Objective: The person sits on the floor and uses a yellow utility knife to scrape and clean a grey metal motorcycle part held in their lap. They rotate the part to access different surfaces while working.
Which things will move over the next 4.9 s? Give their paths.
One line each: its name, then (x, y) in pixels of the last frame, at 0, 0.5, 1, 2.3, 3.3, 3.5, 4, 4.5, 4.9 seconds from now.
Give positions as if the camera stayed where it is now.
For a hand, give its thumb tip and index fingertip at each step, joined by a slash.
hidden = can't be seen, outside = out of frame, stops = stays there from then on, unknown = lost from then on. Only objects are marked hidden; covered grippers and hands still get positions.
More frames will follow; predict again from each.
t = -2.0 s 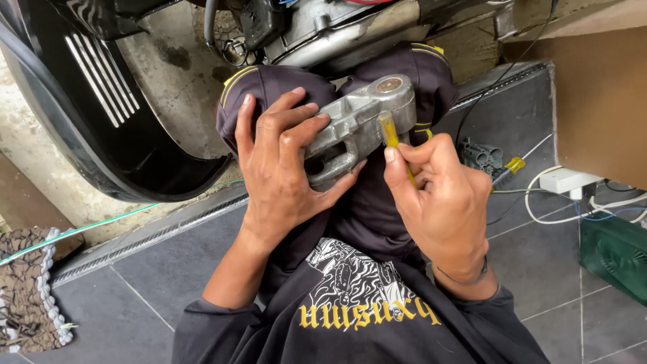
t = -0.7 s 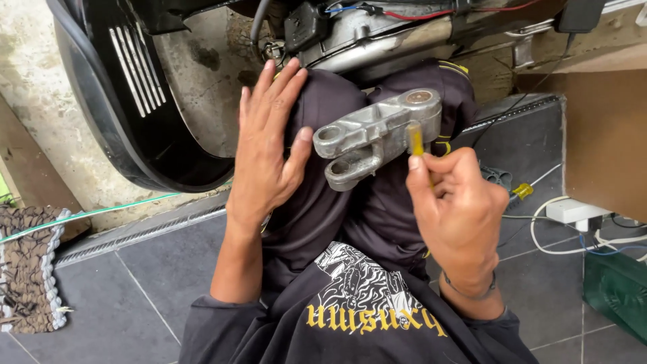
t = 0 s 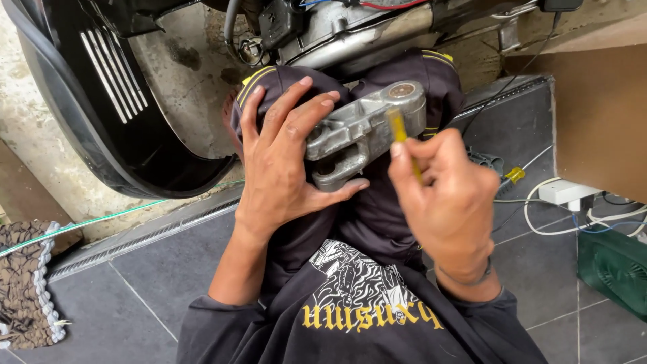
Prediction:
grey metal forked motorcycle part: (362, 129) (364, 127) (363, 126) (363, 123) (354, 117) (355, 118) (354, 119) (352, 123) (349, 131)
thin yellow wire brush: (404, 144) (391, 172) (401, 159) (401, 157) (424, 161) (422, 163) (433, 147) (410, 156) (406, 157)
left hand: (372, 177)/(329, 103) (365, 171)/(331, 120) (364, 169)/(330, 121) (365, 164)/(326, 124) (364, 159)/(317, 115) (365, 162)/(319, 114) (367, 160)/(318, 115) (366, 166)/(316, 126) (367, 182)/(315, 138)
right hand: (398, 147)/(416, 157) (384, 173)/(401, 180) (396, 165)/(415, 172) (393, 162)/(416, 150) (393, 153)/(409, 159) (391, 157)/(406, 159) (406, 130)/(419, 137) (389, 147)/(406, 155) (386, 140)/(404, 148)

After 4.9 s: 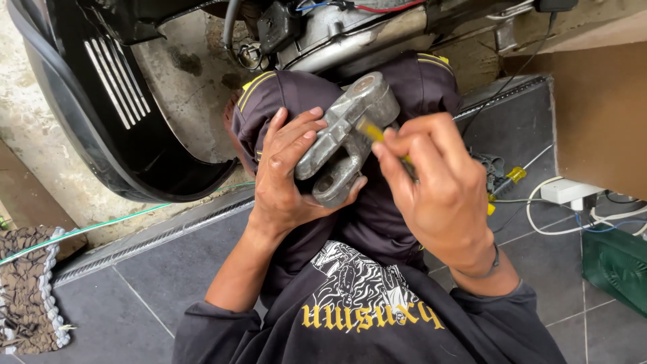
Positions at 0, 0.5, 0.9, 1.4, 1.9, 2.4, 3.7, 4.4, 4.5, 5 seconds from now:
thin yellow wire brush: (402, 156) (403, 163) (403, 165) (406, 163) (415, 149) (405, 153) (410, 145) (404, 160) (410, 155) (416, 157)
left hand: (365, 181)/(312, 139) (366, 188)/(314, 146) (365, 185)/(314, 145) (365, 184)/(316, 145) (367, 186)/(316, 146) (367, 185)/(326, 137) (363, 183)/(322, 144) stops
right hand: (382, 139)/(400, 147) (381, 154)/(392, 160) (377, 156)/(394, 161) (382, 154)/(399, 160) (392, 138)/(406, 144) (381, 145)/(402, 152) (386, 142)/(402, 141) (382, 156)/(397, 157) (386, 150)/(406, 152) (394, 147)/(410, 151)

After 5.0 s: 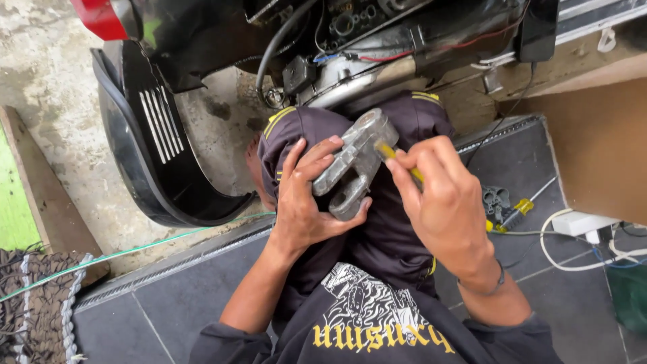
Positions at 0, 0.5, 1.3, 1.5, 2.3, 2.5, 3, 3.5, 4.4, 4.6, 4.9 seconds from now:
thin yellow wire brush: (412, 172) (404, 175) (409, 166) (408, 168) (404, 163) (398, 148) (410, 170) (395, 150) (422, 165) (483, 170) (455, 208)
right hand: (394, 165)/(407, 167) (383, 169)/(400, 172) (388, 157)/(403, 162) (385, 162)/(399, 164) (386, 158)/(401, 161) (378, 139)/(391, 147) (389, 165)/(404, 170) (374, 145)/(389, 151) (398, 162)/(414, 164) (465, 153)/(473, 162) (453, 210)/(455, 211)

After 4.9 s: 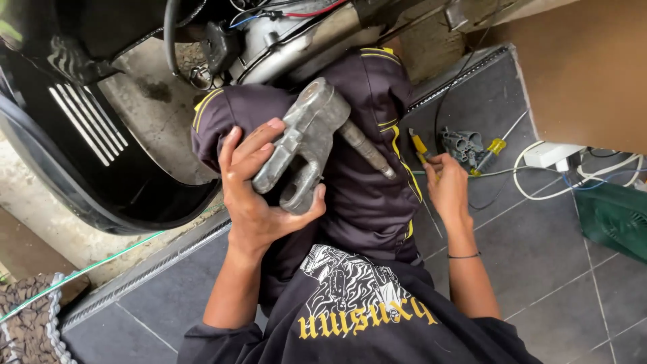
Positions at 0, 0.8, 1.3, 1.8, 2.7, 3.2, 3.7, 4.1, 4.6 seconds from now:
grey metal forked motorcycle part: (303, 140) (303, 142) (299, 145) (293, 151) stops
thin yellow wire brush: (428, 164) (422, 186) (414, 218) stops
yellow and grey utility knife: (419, 145) (419, 146) (440, 139) (401, 181) (355, 177) (360, 170) (362, 159) (360, 173) (363, 168)
left hand: (324, 182)/(271, 155) (326, 186)/(272, 159) (327, 183)/(269, 163) stops
right hand: (427, 164)/(429, 165) (418, 153)/(428, 146) (463, 121)/(471, 120) (383, 193)/(411, 153) (343, 161)/(354, 148) (348, 151)/(356, 143) (338, 136)/(338, 108) (319, 153)/(334, 141) (320, 129)/(333, 134)

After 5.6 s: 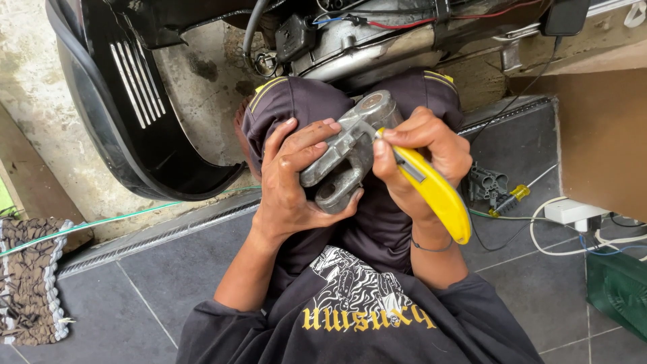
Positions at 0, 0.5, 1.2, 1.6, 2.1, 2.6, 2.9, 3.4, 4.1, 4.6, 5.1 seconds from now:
yellow and grey utility knife: (427, 180) (429, 178) (430, 184) (428, 181) (422, 182) (427, 180) (429, 179) (421, 184) (427, 182) (400, 201) (394, 201)
right hand: (379, 135)/(390, 143) (378, 135)/(391, 142) (385, 137)/(398, 148) (387, 134)/(400, 141) (378, 140)/(398, 150) (381, 136)/(400, 145) (383, 132)/(401, 141) (373, 144)/(392, 150) (382, 140)/(411, 133) (370, 185)/(371, 168) (364, 186)/(384, 169)

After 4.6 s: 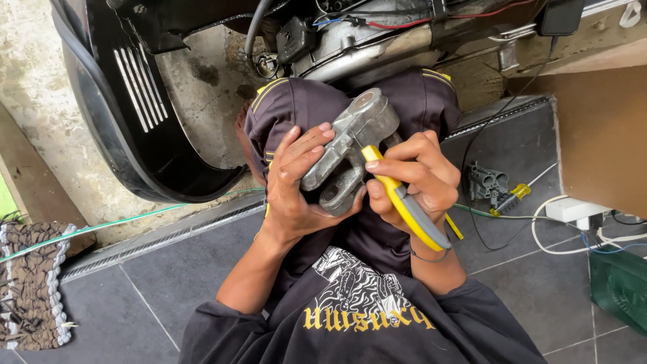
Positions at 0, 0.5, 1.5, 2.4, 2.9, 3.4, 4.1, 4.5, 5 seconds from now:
yellow and grey utility knife: (400, 197) (394, 197) (406, 186) (404, 188) (406, 184) (413, 185) (411, 189) (407, 202) (409, 202)
right hand: (371, 181)/(371, 165) (365, 183)/(384, 166) (379, 167)/(394, 161) (378, 170)/(392, 166) (380, 167)/(392, 164) (388, 165)/(401, 161) (387, 169)/(402, 163) (383, 184)/(397, 181) (389, 187)/(401, 181)

